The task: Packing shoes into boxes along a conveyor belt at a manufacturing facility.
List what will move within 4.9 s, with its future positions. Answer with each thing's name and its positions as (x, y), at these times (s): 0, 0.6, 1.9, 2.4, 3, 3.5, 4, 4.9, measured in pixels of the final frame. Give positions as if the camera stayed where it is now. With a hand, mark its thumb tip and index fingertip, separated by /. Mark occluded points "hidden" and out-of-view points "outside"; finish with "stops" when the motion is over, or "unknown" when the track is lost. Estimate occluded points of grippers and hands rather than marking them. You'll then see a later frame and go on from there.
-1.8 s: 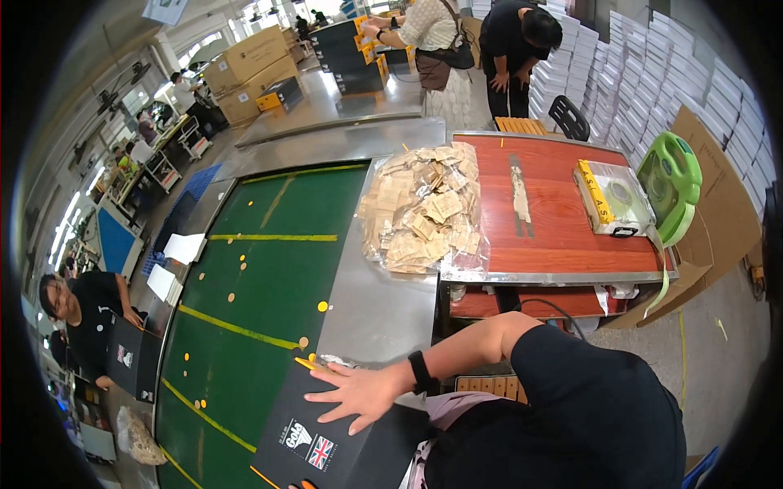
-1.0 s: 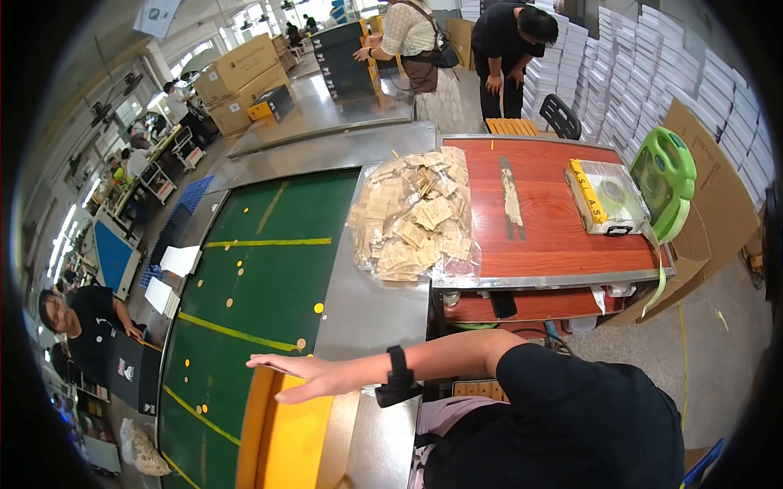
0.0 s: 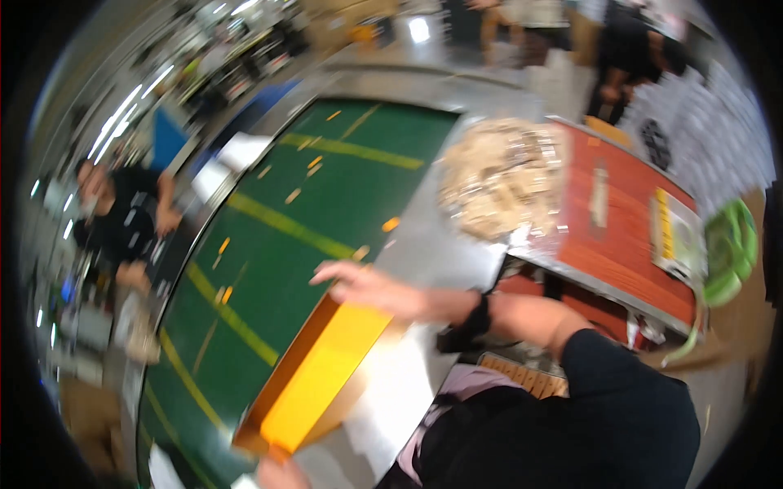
black and orange shoebox: (316, 373) (319, 380) (367, 102) (167, 213) stops
black and orange shoebox: hidden (179, 473) (179, 473) (179, 473) (179, 473) (176, 461) (184, 452) (216, 425)
shoe wrapped in white paper: hidden (160, 486) (160, 486) (160, 486) (160, 486) (157, 480) (164, 469) (189, 440)
shoe wrapped in white paper: hidden (166, 474) (166, 474) (166, 474) (166, 474) (165, 469) (169, 454) (179, 404)
left hand: (286, 448)/(279, 455) (305, 449)/(294, 440) (342, 458)/(337, 443) (275, 461)/(259, 446) outside (205, 487)/(211, 488) outside/(204, 487) (218, 416)/(219, 416)
right hand: (332, 294)/(313, 284) (396, 303)/(393, 305) (438, 54)/(442, 54) (406, 342)/(373, 322) (424, 399)/(373, 381) (428, 413)/(383, 397) (424, 414)/(379, 396) (414, 414)/(347, 407)

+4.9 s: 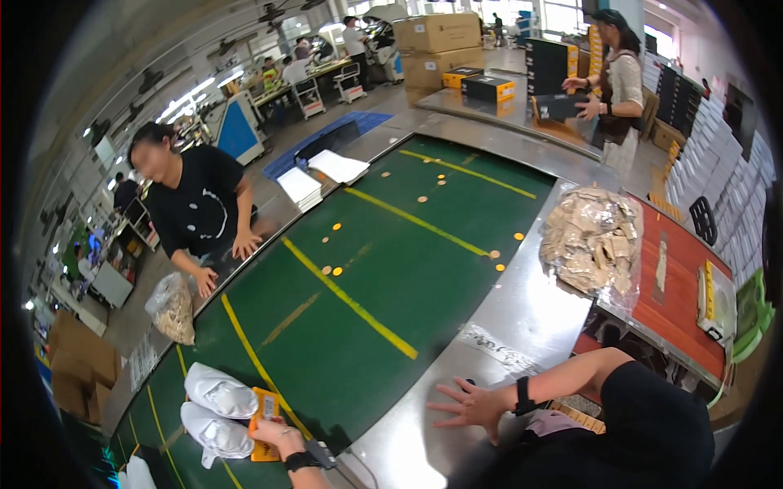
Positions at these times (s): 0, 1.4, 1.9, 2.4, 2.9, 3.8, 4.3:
black and orange shoebox: (259, 424) (400, 437) (437, 414) (417, 438) (412, 469) (383, 370) (377, 342)
shoe wrapped in white paper: (217, 433) (489, 331) (491, 344) stops
shoe wrapped in white paper: (221, 390) (539, 306) (555, 324) stops
left hand: (257, 414)/(257, 415) (541, 384)/(529, 356) (419, 462)/(388, 443) (416, 470)/(384, 461) outside/(354, 488) (291, 448)/(294, 445) (339, 410)/(323, 405)
right hand: (500, 436)/(433, 426) (546, 307)/(539, 286) (505, 431)/(483, 397) (500, 437)/(464, 420) (503, 445)/(464, 428) (530, 249)/(499, 235) (491, 311)/(472, 299)

